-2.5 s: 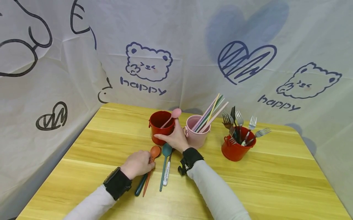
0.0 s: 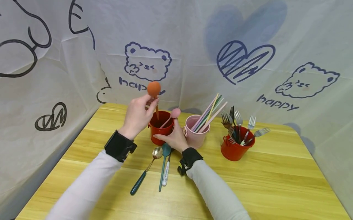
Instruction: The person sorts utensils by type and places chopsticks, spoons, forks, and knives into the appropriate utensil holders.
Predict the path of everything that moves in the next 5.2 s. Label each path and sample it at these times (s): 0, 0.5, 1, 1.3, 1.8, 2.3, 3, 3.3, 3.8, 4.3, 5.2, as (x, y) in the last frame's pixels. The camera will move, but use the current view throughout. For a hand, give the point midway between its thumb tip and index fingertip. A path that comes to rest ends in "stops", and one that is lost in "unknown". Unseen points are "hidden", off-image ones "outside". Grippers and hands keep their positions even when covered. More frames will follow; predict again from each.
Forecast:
orange plastic spoon: (156, 102) (165, 114) stops
gold spoon with green handle: (147, 170) (147, 170) (147, 170) (147, 170) (147, 170) (147, 170) (146, 170) (147, 170) (148, 170) (146, 171) (137, 165)
left hand: (158, 102) (165, 113) (160, 117) (157, 119) (152, 127) (150, 142) (151, 162) (151, 164) (152, 164) (150, 163) (143, 156)

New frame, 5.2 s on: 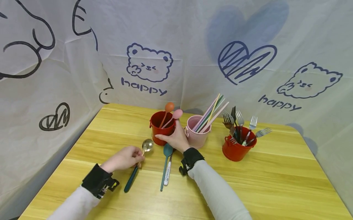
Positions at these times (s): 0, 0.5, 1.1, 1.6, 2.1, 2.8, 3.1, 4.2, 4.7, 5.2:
gold spoon with green handle: (138, 164) (136, 144) (144, 108) (155, 101) (160, 107) (165, 114) stops
left hand: (144, 156) (140, 139) (147, 107) (157, 99) (163, 105) (159, 117) (154, 121) unknown

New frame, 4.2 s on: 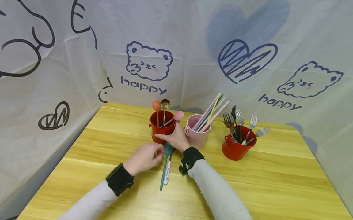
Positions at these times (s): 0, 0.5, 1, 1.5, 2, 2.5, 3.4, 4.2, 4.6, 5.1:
teal plastic spoon: (165, 164) (165, 164) (160, 166) (156, 167) (150, 163) (142, 158) (143, 134) (158, 98) (165, 98) (166, 114)

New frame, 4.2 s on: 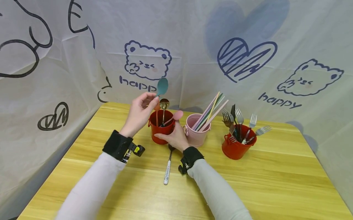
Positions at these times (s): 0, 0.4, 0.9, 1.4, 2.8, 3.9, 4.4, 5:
teal plastic spoon: (157, 98) (164, 98) (165, 113) stops
silver spoon with white handle: (169, 164) (169, 164) (169, 164) (169, 164) (169, 164) (156, 167) (153, 166) (149, 167)
left hand: (159, 100) (164, 97) (163, 109) (158, 112) (167, 156) (158, 167) (154, 162) (152, 164)

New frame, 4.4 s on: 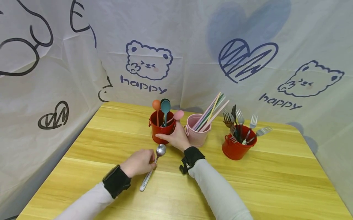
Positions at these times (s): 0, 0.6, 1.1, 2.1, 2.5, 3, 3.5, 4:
silver spoon with white handle: (153, 166) (150, 167) (143, 166) (142, 154) (140, 145) (146, 128) (150, 109) (159, 101)
left hand: (155, 161) (153, 164) (147, 163) (144, 152) (144, 144) (147, 129) (152, 108) (160, 100)

